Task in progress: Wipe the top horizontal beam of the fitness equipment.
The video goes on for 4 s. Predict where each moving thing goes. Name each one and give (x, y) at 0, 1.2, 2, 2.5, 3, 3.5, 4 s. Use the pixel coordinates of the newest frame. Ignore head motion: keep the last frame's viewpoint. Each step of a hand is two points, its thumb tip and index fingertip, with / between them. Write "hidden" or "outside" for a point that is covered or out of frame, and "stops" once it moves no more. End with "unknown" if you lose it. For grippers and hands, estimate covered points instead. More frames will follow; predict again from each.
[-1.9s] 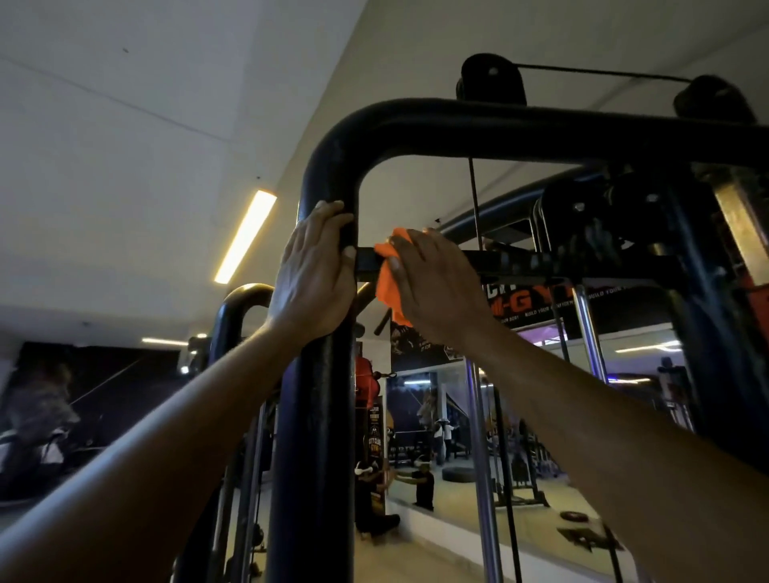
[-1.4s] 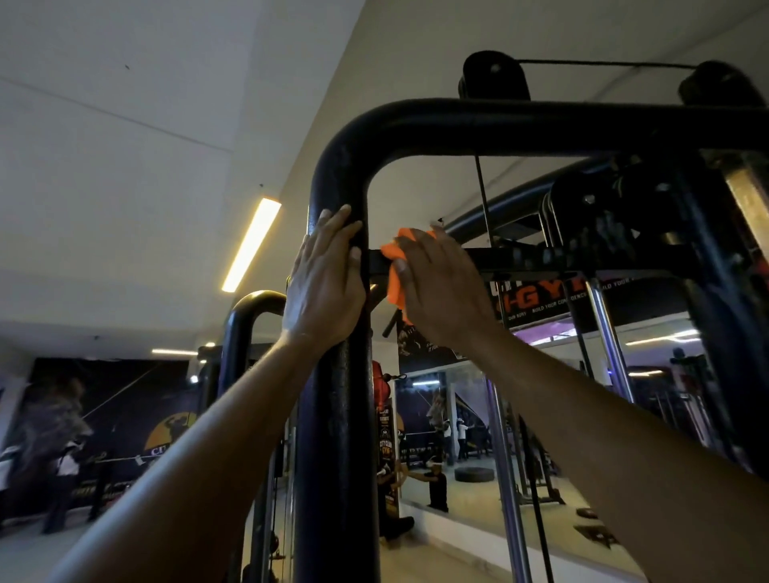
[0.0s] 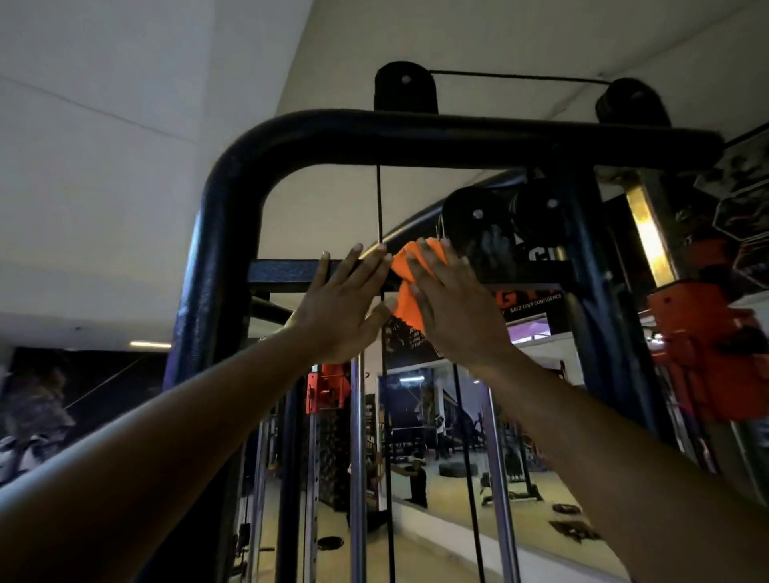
orange cleaning cloth: (413, 279) (487, 238) (487, 238) (482, 226) (483, 230) (488, 246) (517, 192)
left hand: (392, 299)/(387, 251) (460, 235)/(448, 211) (452, 245)/(448, 206) (448, 239)/(448, 204) (448, 243)/(446, 206) (448, 244)/(444, 209) (467, 254)/(462, 213)
right hand: (412, 285)/(414, 252) (477, 244)/(486, 204) (481, 246)/(478, 203) (475, 232)/(473, 193) (474, 236)/(471, 198) (481, 255)/(480, 220) (518, 170)/(511, 170)

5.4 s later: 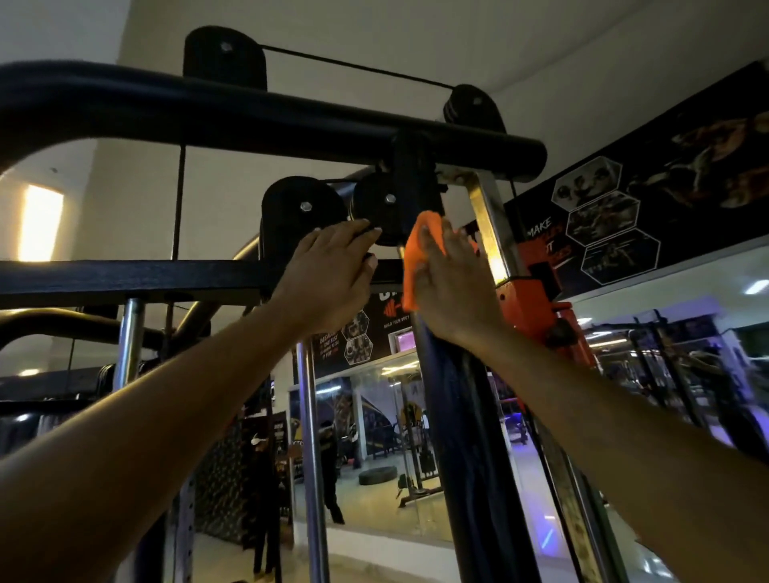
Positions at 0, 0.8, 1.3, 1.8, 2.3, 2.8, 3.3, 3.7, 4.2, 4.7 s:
orange cleaning cloth: (423, 252) (422, 187) (418, 183) (425, 210) (437, 265) (446, 315) (455, 359) (483, 429) (494, 483) (504, 528)
left hand: (376, 262)/(376, 226) (393, 223)/(388, 186) (393, 223)/(390, 186) (396, 229)/(388, 188) (400, 280)/(396, 243) (409, 324)/(410, 315) (422, 343)/(441, 350) (436, 348)/(438, 343) (445, 368)/(432, 360) (447, 398)/(437, 379)
right hand: (416, 258)/(427, 219) (420, 186)/(429, 152) (413, 190)/(423, 150) (421, 217)/(431, 174) (430, 275)/(442, 231) (438, 324)/(452, 275) (447, 367)/(462, 316) (469, 440)/(482, 381) (484, 506)/(498, 440) (491, 559)/(509, 485)

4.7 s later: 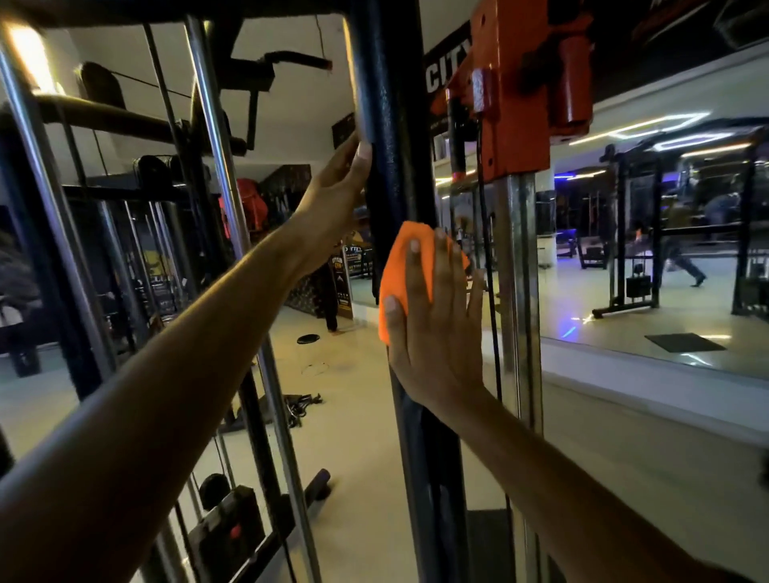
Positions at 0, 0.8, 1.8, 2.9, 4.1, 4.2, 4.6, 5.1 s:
orange cleaning cloth: (408, 274) (402, 257) (418, 399) (428, 491) (439, 577) (436, 550) (444, 566) (440, 538)
left hand: (369, 153)/(374, 138) (376, 213)/(372, 198) (387, 297)/(387, 278) (397, 370)/(395, 343) (408, 470)/(406, 437) (407, 469)/(406, 437) (408, 487)/(410, 456) (407, 506)/(416, 478)
right hand: (393, 296)/(421, 241) (387, 269)/(415, 220) (399, 412)/(431, 366) (412, 497)/(443, 458) outside/(460, 548) (418, 556)/(461, 520) (420, 579)/(458, 542) (421, 544)/(461, 510)

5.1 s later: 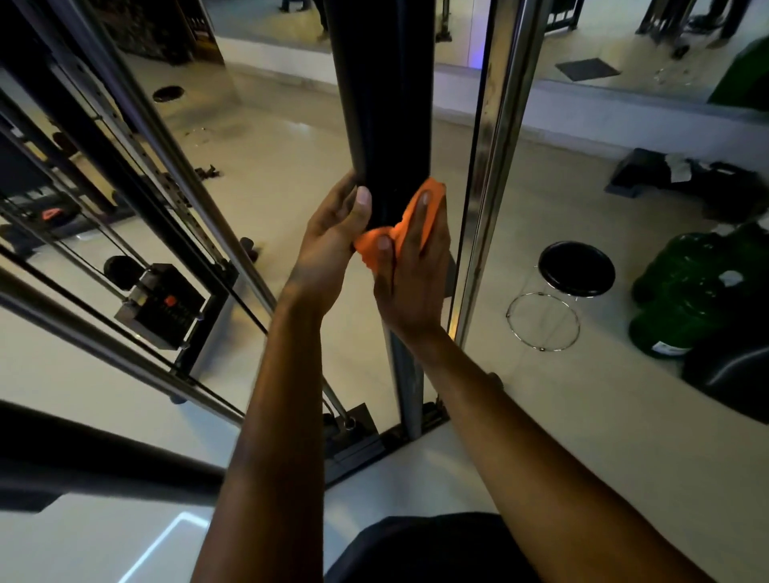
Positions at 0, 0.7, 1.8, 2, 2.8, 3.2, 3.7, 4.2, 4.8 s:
orange cleaning cloth: (404, 228) (406, 256) (413, 318) (412, 336) (414, 385) (413, 383) (413, 385) (413, 386) (413, 393)
left hand: (364, 200)/(367, 173) (376, 224)/(375, 201) (389, 302)/(382, 283) (391, 312)/(387, 295) (399, 344)/(391, 320) (399, 357)/(395, 338) (399, 365)/(392, 349) (401, 376)/(391, 358) (404, 388)/(399, 379)
right hand: (384, 237)/(424, 197) (383, 270)/(419, 228) (394, 332)/(420, 300) (394, 350)/(416, 323) (404, 392)/(417, 368) (405, 390)/(418, 367) (404, 391)/(419, 368) (403, 392)/(419, 370) (404, 400)/(419, 378)

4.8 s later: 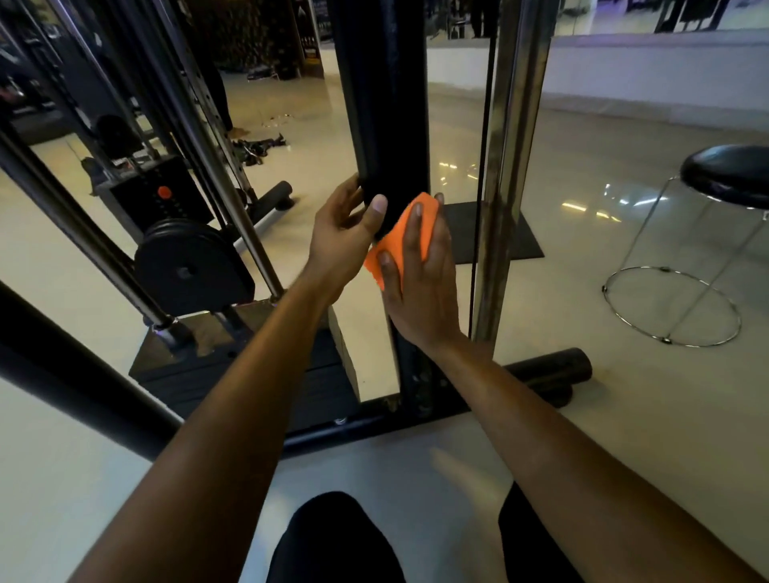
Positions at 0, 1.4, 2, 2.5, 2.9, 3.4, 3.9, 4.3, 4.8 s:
orange cleaning cloth: (405, 239) (415, 360) (419, 364) (420, 365) (428, 380) (431, 394) (434, 386) (434, 383) (434, 401)
left hand: (381, 204)/(371, 176) (391, 312)/(386, 297) (394, 325)/(386, 305) (396, 330)/(389, 317) (398, 353)/(396, 346) (394, 366)/(400, 363) (378, 356)/(401, 364) (380, 362)/(401, 364) (386, 374)/(398, 368)
right hand: (384, 251)/(420, 206) (401, 373)/(427, 338) (397, 375)/(432, 343) (404, 374)/(434, 344) (411, 389)/(438, 361) (408, 401)/(438, 382) (419, 379)/(447, 361) (417, 378)/(446, 361) (416, 404)/(442, 383)

